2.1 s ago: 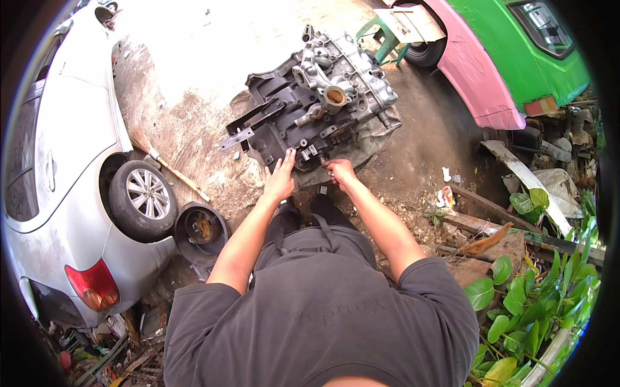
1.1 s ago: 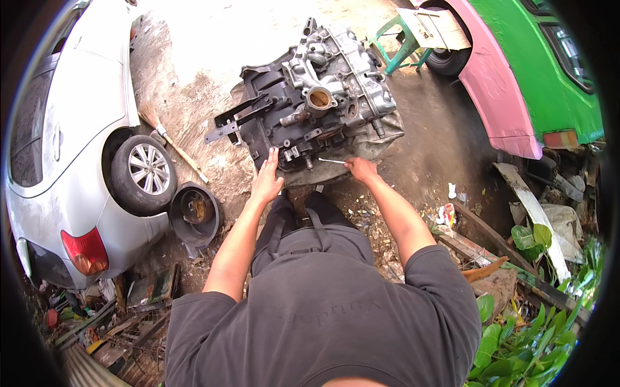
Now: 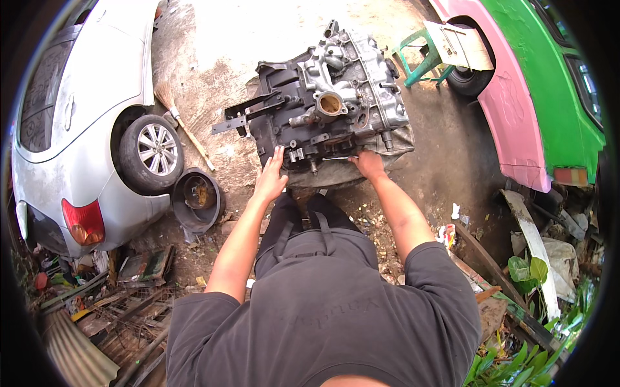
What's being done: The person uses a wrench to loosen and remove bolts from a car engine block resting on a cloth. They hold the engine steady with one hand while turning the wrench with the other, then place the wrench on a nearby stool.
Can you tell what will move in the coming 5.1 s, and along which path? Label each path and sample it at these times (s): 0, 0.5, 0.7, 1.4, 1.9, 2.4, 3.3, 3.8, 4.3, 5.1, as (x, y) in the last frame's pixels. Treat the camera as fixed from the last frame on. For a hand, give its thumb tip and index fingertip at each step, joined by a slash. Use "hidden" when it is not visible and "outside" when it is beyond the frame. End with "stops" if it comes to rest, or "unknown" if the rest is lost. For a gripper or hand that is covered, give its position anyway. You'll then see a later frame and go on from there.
silver metal wrench: (341, 159) (349, 160) (318, 173) (333, 176) (351, 171) (341, 163) (339, 158) (350, 163) (317, 179) (348, 175)
right hand: (350, 160)/(359, 158) (344, 161)/(345, 158) (313, 175)/(319, 170) (329, 181)/(335, 174) (356, 178)/(359, 176) (351, 166)/(351, 163) (350, 159)/(358, 157) (348, 164)/(349, 161) (317, 171)/(314, 169) (354, 183)/(353, 186)

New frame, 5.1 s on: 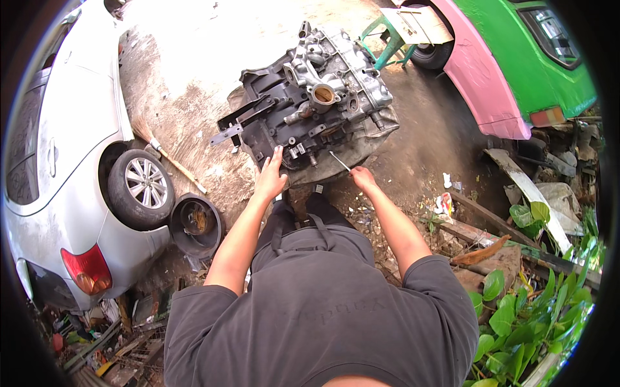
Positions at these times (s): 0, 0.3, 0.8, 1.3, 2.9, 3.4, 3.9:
silver metal wrench: (343, 164) (337, 165) (332, 157) (332, 155) (331, 162) (350, 167) (341, 160)
right hand: (351, 171)/(350, 174) (346, 168)/(346, 167) (341, 157)/(342, 156) (341, 154)/(344, 153) (334, 166)/(333, 163) (357, 177)/(357, 181) (351, 165)/(351, 163)

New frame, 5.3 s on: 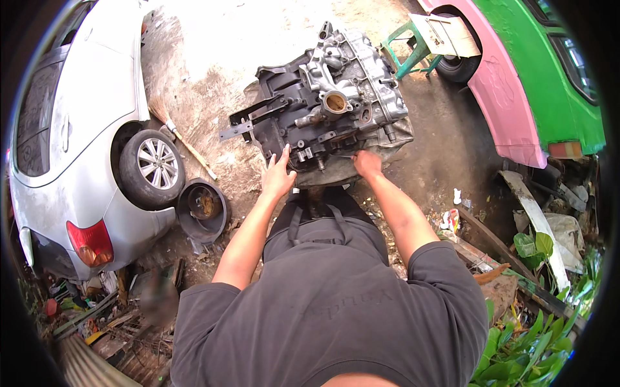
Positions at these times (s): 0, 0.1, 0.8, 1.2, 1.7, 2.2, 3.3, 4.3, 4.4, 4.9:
silver metal wrench: (347, 157) (346, 157) (347, 154) (341, 156) (337, 175) (338, 167) (343, 157) (342, 155) (341, 155) (350, 153)
right hand: (352, 157)/(357, 156) (352, 157)/(357, 157) (353, 155)/(361, 155) (344, 161)/(346, 164) (335, 165)/(333, 165) (340, 172)/(338, 174) (353, 159)/(355, 156) stops

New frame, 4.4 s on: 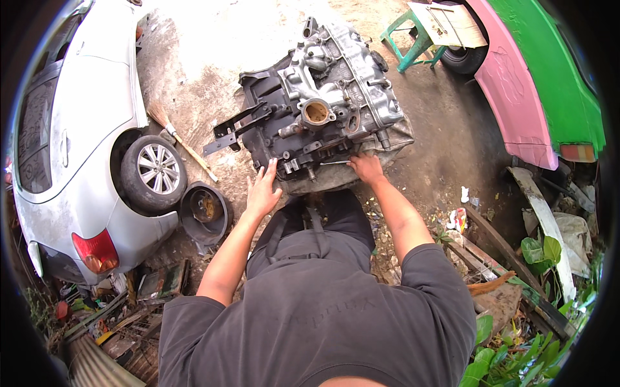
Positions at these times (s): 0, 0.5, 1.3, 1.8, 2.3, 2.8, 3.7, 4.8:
silver metal wrench: (337, 163) (344, 162) (322, 180) (337, 181) (354, 169) (337, 169) (337, 166) (347, 161)
left hand: (278, 191)/(274, 158) (279, 188)/(276, 156) (279, 185)/(280, 155) (279, 186)/(281, 155) (281, 183)/(278, 154) (295, 187)/(281, 155) stops
right hand: (348, 163)/(352, 160) (347, 167)/(349, 163) (319, 176)/(318, 170) (335, 178)/(336, 168) (363, 175)/(365, 176) (343, 170)/(350, 170) (344, 166)/(355, 166) (353, 160)/(360, 158)

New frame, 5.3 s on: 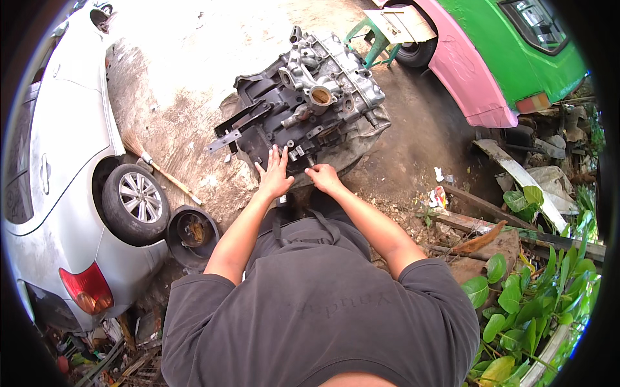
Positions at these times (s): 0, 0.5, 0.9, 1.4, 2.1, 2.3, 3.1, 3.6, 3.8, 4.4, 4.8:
silver metal wrench: (312, 169) (322, 168) (334, 166) (340, 167) (326, 159) (327, 159) (327, 153) (341, 147) (322, 164) (319, 170) (328, 172)
right hand: (307, 170)/(310, 173) (319, 167)/(320, 162) (336, 170)/(335, 163) (352, 172)/(348, 171) (334, 159)/(339, 159) (335, 158)/(340, 158) (335, 151)/(344, 148) (339, 148)/(339, 146) (319, 164)/(320, 161) (317, 168)/(317, 160) (324, 163)/(326, 156)

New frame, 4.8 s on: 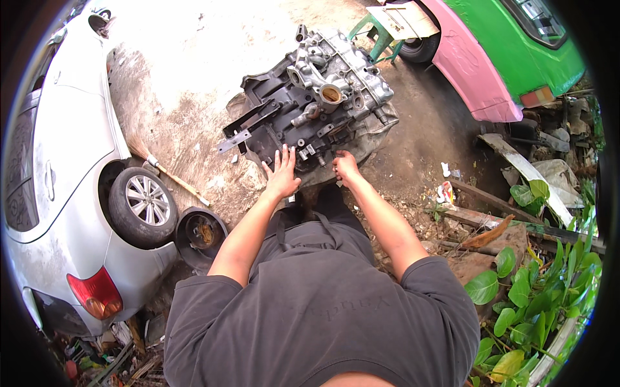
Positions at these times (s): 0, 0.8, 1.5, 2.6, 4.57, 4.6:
silver metal wrench: (338, 170) (340, 162) (336, 157) (324, 170) (336, 160) (335, 160)
right hand: (334, 162)/(336, 154) (348, 162)/(351, 164) (345, 155)/(348, 156) (322, 175)/(323, 172) (347, 158)/(346, 156) (347, 158)/(346, 156)

